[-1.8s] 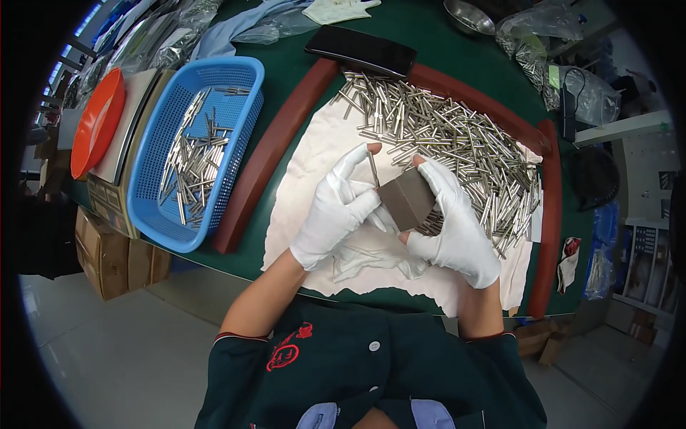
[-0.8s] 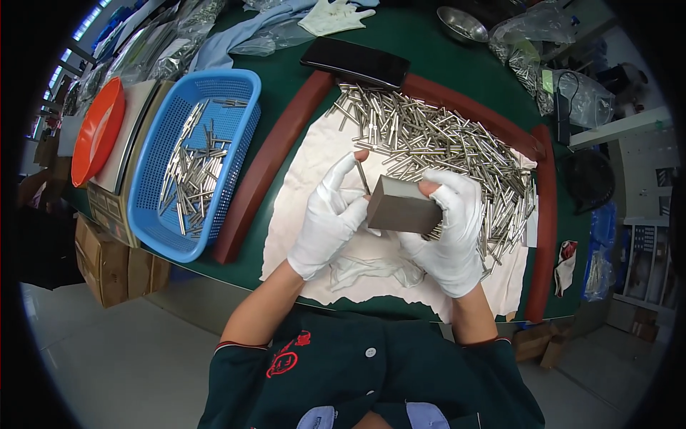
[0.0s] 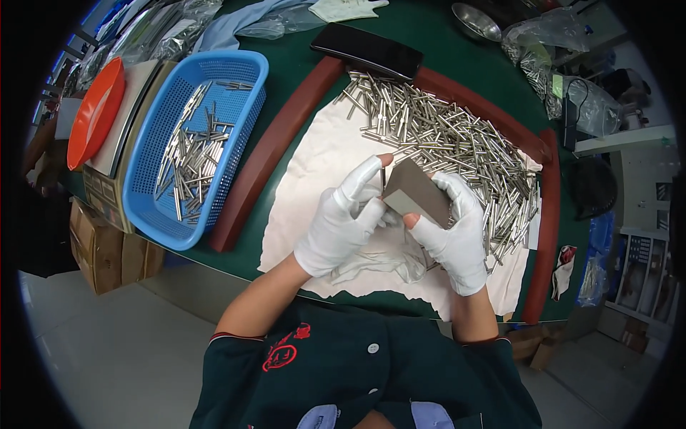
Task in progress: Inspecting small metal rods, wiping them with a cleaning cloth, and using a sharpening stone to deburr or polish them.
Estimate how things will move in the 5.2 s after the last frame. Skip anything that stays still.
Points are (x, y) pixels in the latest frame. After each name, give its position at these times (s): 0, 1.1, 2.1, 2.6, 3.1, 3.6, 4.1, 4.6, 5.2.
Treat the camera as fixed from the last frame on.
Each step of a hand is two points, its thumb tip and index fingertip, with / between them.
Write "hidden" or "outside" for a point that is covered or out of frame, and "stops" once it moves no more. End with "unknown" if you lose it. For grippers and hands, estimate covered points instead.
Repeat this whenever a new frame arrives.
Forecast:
gray sharpening block: (416, 194) (417, 194) (420, 189) (416, 191) (413, 193) (417, 194) (432, 181) (445, 177) (424, 178)
right hand: (401, 217)/(421, 187) (404, 215)/(411, 190) (409, 201)/(416, 184) unknown

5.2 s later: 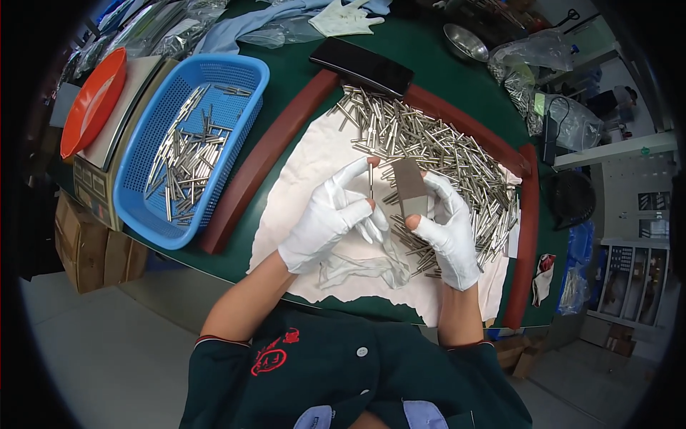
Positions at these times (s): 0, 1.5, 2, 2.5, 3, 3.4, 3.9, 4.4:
gray sharpening block: (411, 188) (439, 206) (446, 196) (427, 199) (401, 207) (401, 215) (402, 219) (416, 198)
right hand: (399, 222)/(408, 177) (460, 232)/(425, 174) (480, 210)/(424, 166) (455, 212)/(422, 172) (402, 240)/(404, 184) (393, 248)/(398, 191) (395, 249)/(399, 191) (406, 223)/(419, 180)

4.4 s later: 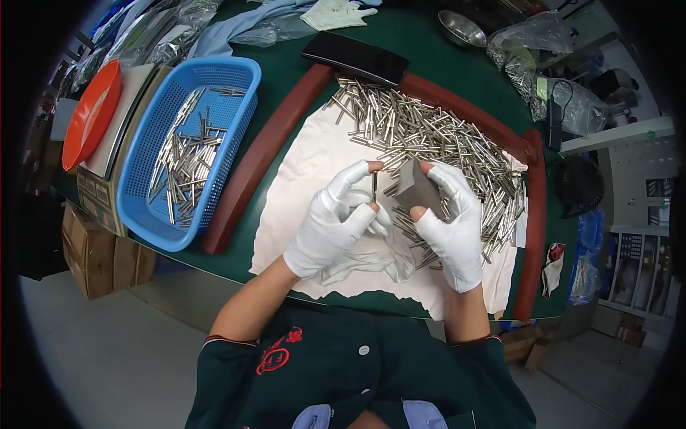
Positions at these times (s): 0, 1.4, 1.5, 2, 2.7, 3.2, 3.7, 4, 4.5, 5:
gray sharpening block: (417, 190) (427, 177) (428, 175) stops
small metal rod: (374, 187) (366, 175) (365, 174) (342, 170) (372, 208) (379, 210) (382, 207) (391, 211) (400, 232) (409, 256)
small white wiping cloth: (375, 258) (374, 255) (373, 255) (355, 244) (367, 238) (396, 235) (387, 217) (385, 224) (403, 245) (384, 284)
left hand: (368, 207)/(375, 161) (368, 196)/(369, 154) (365, 196)/(366, 153) (342, 190)/(338, 141) (371, 223)/(380, 189) (377, 234)/(387, 174) (381, 227)/(388, 173) (383, 237)/(392, 181) (395, 231)/(415, 179) (385, 289)/(413, 223)
right hand: (407, 216)/(420, 170) (414, 200)/(441, 155) (410, 200)/(444, 159) (381, 252)/(392, 236) (372, 218)/(369, 202) (410, 220)/(398, 217) (389, 215)/(387, 214) (387, 227)/(387, 222) (402, 215)/(403, 215) (390, 272)/(394, 263)

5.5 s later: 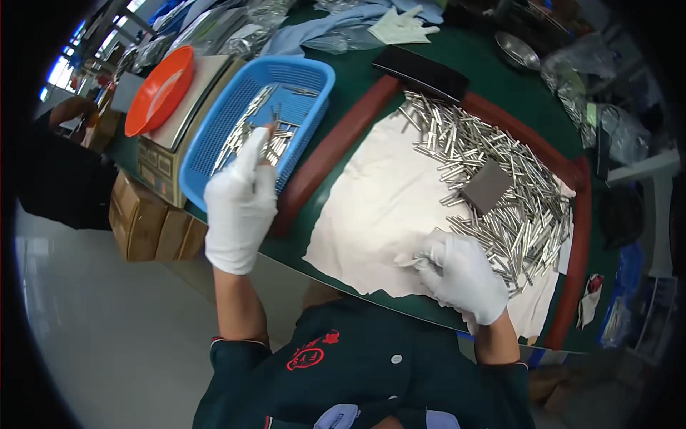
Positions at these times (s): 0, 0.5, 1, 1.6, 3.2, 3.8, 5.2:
gray sharpening block: (487, 187) (487, 187) (487, 187) (513, 183) (479, 190) (475, 193) (454, 204)
small metal rod: (268, 145) (245, 147) hidden hidden hidden hidden hidden
small metal rod: hidden hidden hidden hidden (410, 179) (423, 200) hidden
left hand: (260, 166)/(264, 128) (261, 147)/(259, 126) (425, 183)/(428, 175) (446, 155)/(451, 154) (414, 182)/(420, 168) (421, 198)/(425, 173) (423, 215)/(442, 171)
right hand: (423, 264)/(417, 262) (424, 277)/(415, 271) (463, 232)/(477, 211) (492, 198)/(541, 166) (460, 215)/(514, 170) (456, 217)/(508, 173) (439, 229)/(470, 184)

